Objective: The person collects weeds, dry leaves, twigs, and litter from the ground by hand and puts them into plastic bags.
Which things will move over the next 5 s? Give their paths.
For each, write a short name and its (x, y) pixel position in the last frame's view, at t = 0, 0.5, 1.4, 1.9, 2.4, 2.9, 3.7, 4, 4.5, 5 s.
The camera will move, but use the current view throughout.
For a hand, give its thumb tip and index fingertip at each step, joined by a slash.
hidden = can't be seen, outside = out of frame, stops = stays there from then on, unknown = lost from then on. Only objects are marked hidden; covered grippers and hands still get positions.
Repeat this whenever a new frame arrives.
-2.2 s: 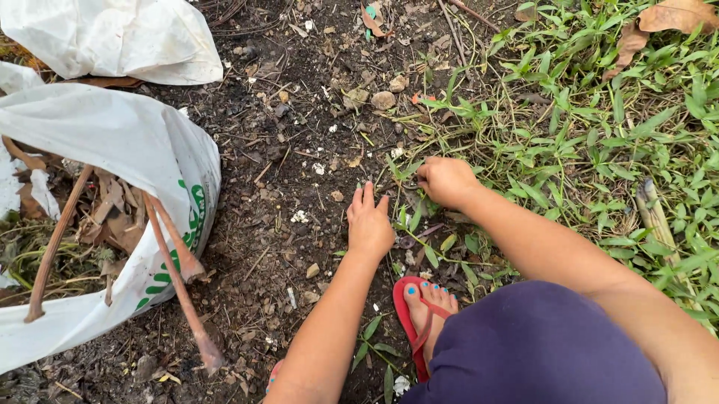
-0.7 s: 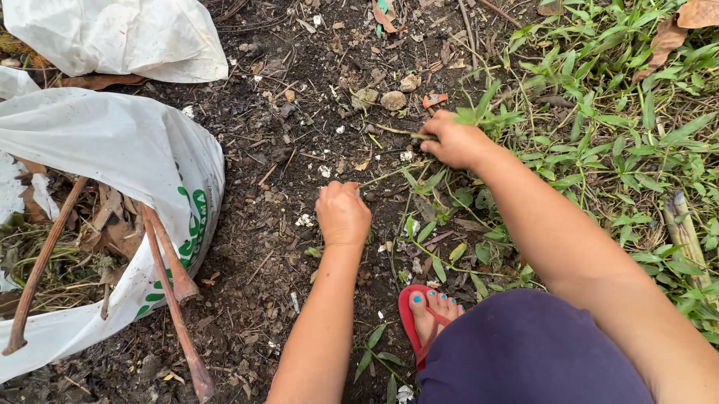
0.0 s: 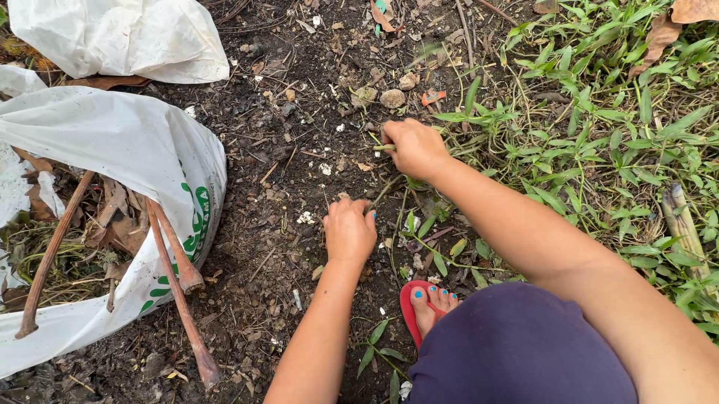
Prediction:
long green weed stem: (384, 147) (385, 131) (340, 163) (304, 190) (273, 179) (281, 182) outside outside hidden hidden
small orange scrap: (433, 98) (433, 98) (433, 98) (397, 136) (370, 165) hidden hidden hidden hidden hidden
left hand: (371, 215)/(366, 209) (406, 182)/(376, 147) (342, 180)/(337, 183) (311, 199)/(309, 212) (285, 177)/(299, 184) (294, 185)/(309, 189) outside/(98, 274) outside outside outside
right hand: (390, 152)/(390, 144) (378, 133)/(385, 133) (471, 128)/(466, 117) (402, 131)/(405, 121) (391, 148)/(383, 148) (340, 203)/(338, 198) outside outside (59, 245)/(52, 237) (93, 256)/(96, 245)

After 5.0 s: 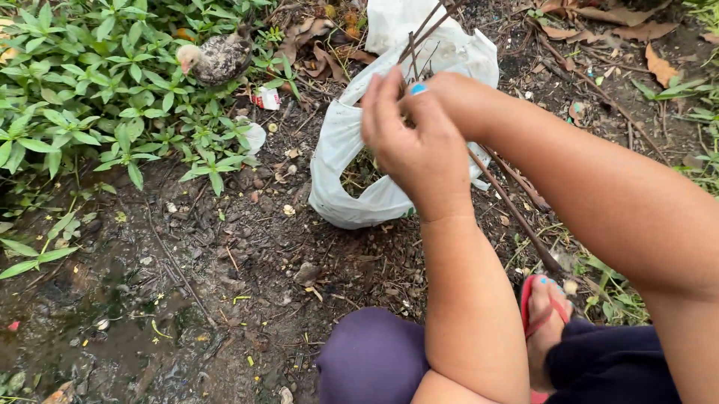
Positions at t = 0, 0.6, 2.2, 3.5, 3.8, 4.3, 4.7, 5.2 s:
white plastic bag with green print: (393, 140) (410, 126) (498, 42) (472, 52) stops
crumpled dirty white plastic scrap: (250, 136) (250, 136) (250, 136) (250, 136) (259, 136) (273, 136) (261, 131) (284, 113)
left hand: (417, 92)/(396, 72) (420, 124)/(396, 145) outside (304, 111)/(307, 107) (299, 125)/(293, 100) (269, 133)/(275, 132) (261, 143)/(263, 141) (300, 116)/(301, 111)
right hand: (417, 129)/(418, 125) (475, 49)/(477, 43) outside (357, 118)/(346, 108) (326, 127)/(315, 93) (309, 148)/(298, 123) (296, 153)/(287, 133) (305, 125)/(303, 118)

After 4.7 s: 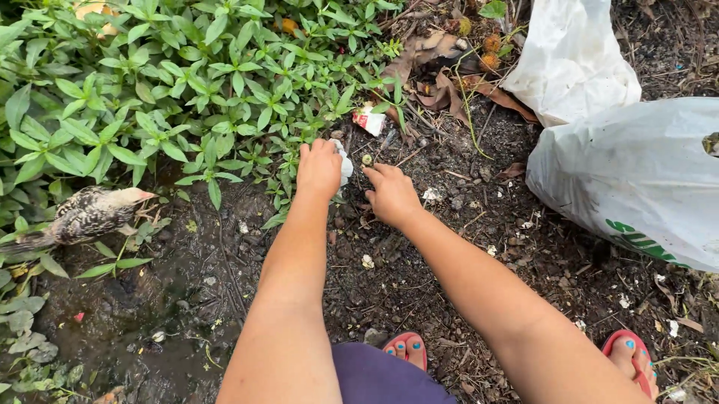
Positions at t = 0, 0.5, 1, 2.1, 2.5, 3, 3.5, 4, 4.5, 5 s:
white plastic bag with green print: (635, 180) (635, 180) (635, 180) (635, 180) (635, 180) outside outside (643, 187) stops
crumpled dirty white plastic scrap: (343, 164) (383, 167) (438, 190) (466, 198) (689, 216) outside hidden hidden hidden hidden
red and white wrapper: (368, 119) (368, 119) (382, 123) (469, 170) hidden hidden hidden outside stops
left hand: (334, 165)/(337, 162) (391, 155)/(394, 148) (380, 152)/(385, 137) (460, 183)/(465, 172) (596, 204)/(618, 192) outside outside (554, 162)/(567, 143) (336, 196)/(338, 193) (326, 196)/(323, 192)
right hand: (371, 193)/(368, 166) (395, 170)/(395, 160) (457, 192)/(458, 181) (484, 193)/(486, 179) (714, 221)/outside outside outside (628, 178)/(638, 165) (393, 214)/(390, 199) (398, 218)/(399, 214)

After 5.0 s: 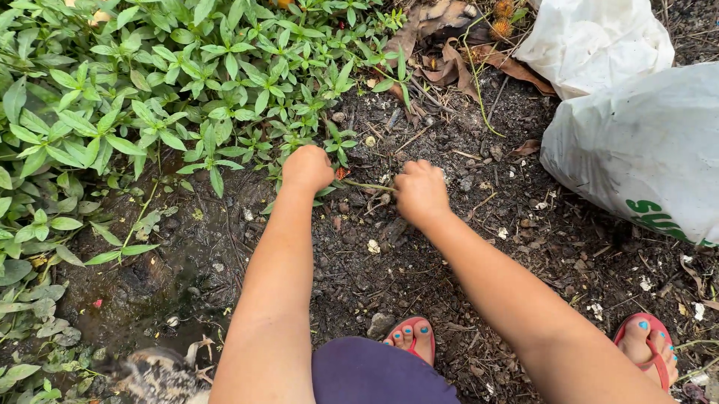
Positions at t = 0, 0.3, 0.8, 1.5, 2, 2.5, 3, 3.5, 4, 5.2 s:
short green twig: (368, 186) (449, 177) (509, 151) (496, 149) hidden hidden hidden hidden (489, 66) (479, 93)
small red wrapper scrap: (340, 173) (344, 170) (365, 145) hidden hidden hidden hidden hidden (452, 52) hidden
broad dry brown leaf: (401, 40) (401, 40) (401, 40) (401, 40) (401, 40) (401, 40) (401, 40) (421, 73) (464, 67) (424, 67)
curled dry brown leaf: (453, 70) (453, 70) (453, 70) (453, 70) (453, 70) (453, 70) (453, 70) (453, 70) (466, 73) (422, 79)
long reddish-brown dry leaf: (513, 67) (513, 67) (513, 67) (513, 67) (513, 67) (513, 67) (513, 67) (513, 67) (513, 67) (482, 79)
left hand: (326, 173)/(323, 169) (345, 177)/(327, 172) (349, 155)/(343, 150) (398, 101)/(401, 103) (377, 123)/(381, 123) (417, 100)/(422, 93) (415, 73)/(413, 65) (415, 81)/(419, 70) (445, 61)/(448, 42) (422, 92)/(422, 87)
right hand: (401, 193)/(402, 188) (460, 187)/(461, 181) (514, 174)/(512, 160) (505, 166)/(510, 166) (465, 105)/(469, 99) (464, 87)/(458, 82) (469, 114)/(471, 112) (473, 82)/(465, 59) (485, 111)/(479, 106) (473, 123)/(477, 121)

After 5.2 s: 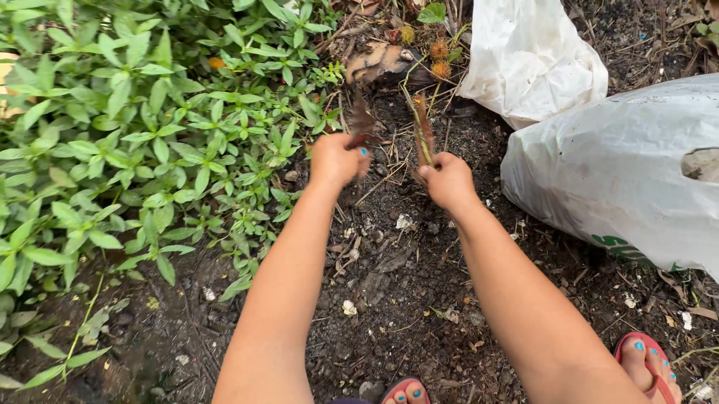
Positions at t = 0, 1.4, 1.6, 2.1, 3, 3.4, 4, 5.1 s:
small red wrapper scrap: hidden hidden hidden (350, 220) (395, 160) (402, 181) (431, 145) (701, 170)
broad dry brown leaf: (361, 121) (372, 196) (373, 195) (367, 207) (387, 165) (399, 206) (432, 201) outside
long reddish-brown dry leaf: (422, 126) (393, 190) (370, 153) (358, 148) (435, 160) (433, 198) (468, 174) outside
left hand: (362, 153)/(362, 147) (343, 191)/(347, 190) (337, 202)/(349, 182) (336, 207)/(341, 197) (396, 173)/(390, 163) (408, 195)/(408, 195) (441, 163)/(444, 154) outside
right hand: (423, 171)/(428, 166) (421, 197)/(421, 190) (403, 174)/(403, 153) (392, 167)/(396, 157) (428, 180)/(432, 175) (424, 206)/(430, 202) (440, 201)/(445, 199) outside

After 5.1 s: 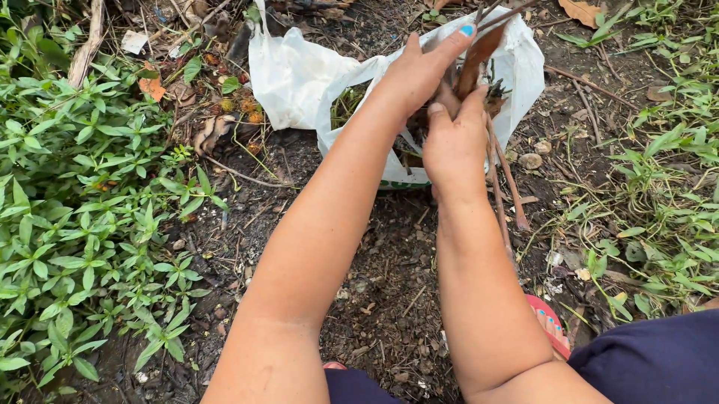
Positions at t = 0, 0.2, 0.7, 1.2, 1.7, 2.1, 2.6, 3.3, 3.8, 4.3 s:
small red wrapper scrap: (416, 103) (443, 92) hidden hidden hidden hidden hidden hidden hidden hidden
broad dry brown leaf: (446, 99) (434, 114) (424, 87) hidden hidden hidden hidden hidden hidden hidden
long reddish-brown dry leaf: (477, 56) (455, 76) (458, 135) (458, 135) (458, 135) (458, 135) hidden hidden hidden hidden
dark muddy flat scrap: hidden hidden hidden hidden hidden (300, 269) (299, 277) (314, 203) hidden hidden
left hand: (460, 46)/(412, 40) (449, 35)/(432, 39) (285, 71)/(294, 62) (314, 203)/(315, 177) (347, 192)/(357, 162) (221, 244)/(218, 233) (194, 272)/(191, 267) (222, 251)/(203, 259) (214, 282)/(201, 273) (262, 276)/(248, 260)
right hand: (437, 106)/(478, 81) (442, 111)/(488, 86) (299, 173)/(303, 169) (276, 235)/(274, 230) (271, 269)/(266, 264) (299, 232)/(289, 226) (301, 278)/(296, 269) (321, 205)/(325, 201) (316, 222)/(322, 205) (302, 227)/(287, 223)

